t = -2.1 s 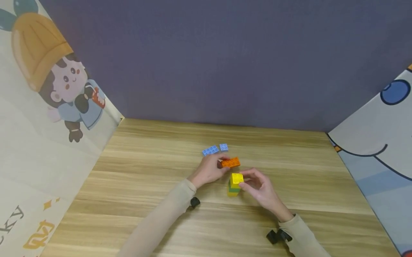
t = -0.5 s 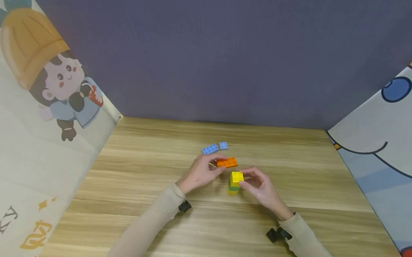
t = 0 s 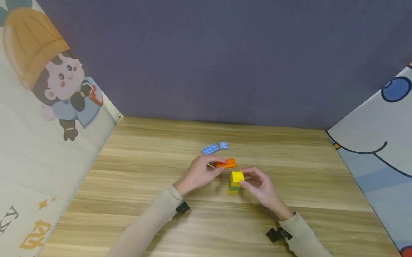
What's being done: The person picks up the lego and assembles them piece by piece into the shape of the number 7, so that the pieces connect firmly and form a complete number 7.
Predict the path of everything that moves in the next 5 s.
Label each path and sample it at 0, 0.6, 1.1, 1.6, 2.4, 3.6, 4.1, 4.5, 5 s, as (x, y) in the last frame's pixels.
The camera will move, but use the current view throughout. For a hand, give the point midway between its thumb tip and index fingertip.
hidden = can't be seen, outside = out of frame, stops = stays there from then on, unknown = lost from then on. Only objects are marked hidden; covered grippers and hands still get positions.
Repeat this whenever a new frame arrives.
orange 2x4 lego brick: (227, 164) (223, 173) (225, 177) (227, 181) (229, 183) stops
left hand: (227, 168) (223, 177) (225, 182) (228, 186) (230, 189) (231, 188) (231, 188) (233, 187) (235, 186)
right hand: (243, 179) (239, 187) stops

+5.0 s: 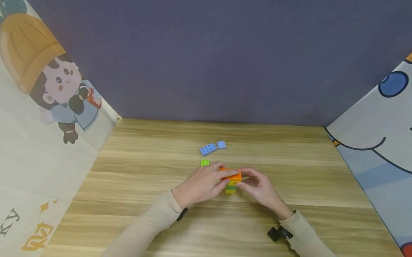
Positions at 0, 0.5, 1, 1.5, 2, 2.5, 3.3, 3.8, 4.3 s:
left hand: (236, 177) (236, 178) (236, 178) (236, 179) (233, 175) (224, 175) (211, 172) (206, 167) (209, 160)
right hand: (239, 180) (239, 180) (240, 176) (240, 176) (240, 177) (240, 177) (240, 177) (240, 177) (243, 170)

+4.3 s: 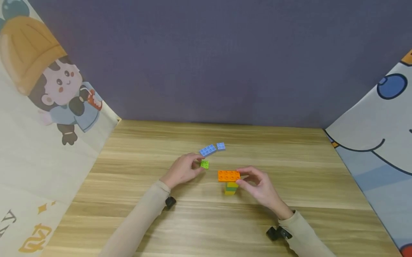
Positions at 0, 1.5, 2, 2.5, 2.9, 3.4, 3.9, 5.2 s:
lime green 2x2 lego brick: (205, 165) (203, 169) (203, 170) (204, 171) (203, 172) (206, 176) (208, 179) (209, 180)
left hand: (206, 165) (208, 171) (207, 171) (208, 174) (208, 174) (212, 179) (214, 183) (221, 183)

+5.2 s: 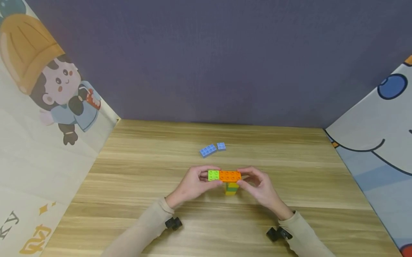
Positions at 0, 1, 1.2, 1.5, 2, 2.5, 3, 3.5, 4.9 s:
right hand: (240, 179) (240, 178) (241, 176) (242, 175) (243, 170) (239, 166) (233, 157) (223, 154) (211, 148)

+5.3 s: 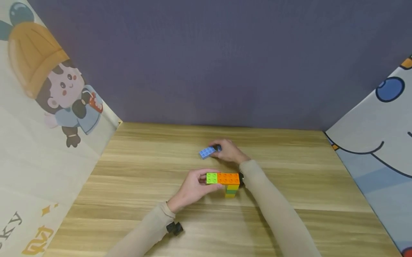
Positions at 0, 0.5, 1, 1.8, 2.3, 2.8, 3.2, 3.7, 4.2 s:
light blue 2x4 lego brick: (207, 152) (206, 152) (207, 151) (210, 150) (211, 151) (208, 155) (210, 158) (215, 159) (221, 160)
right hand: (210, 151) (210, 151) (211, 151) (214, 149) (216, 152) (214, 156) (215, 158) (220, 160) (225, 162)

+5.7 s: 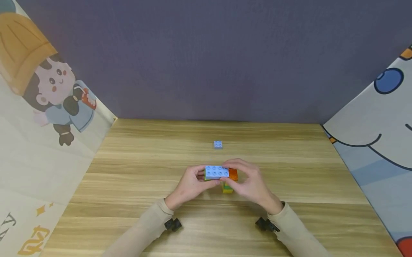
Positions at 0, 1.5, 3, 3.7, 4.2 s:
right hand: (223, 175) (222, 176) (223, 177) (223, 177) (233, 176)

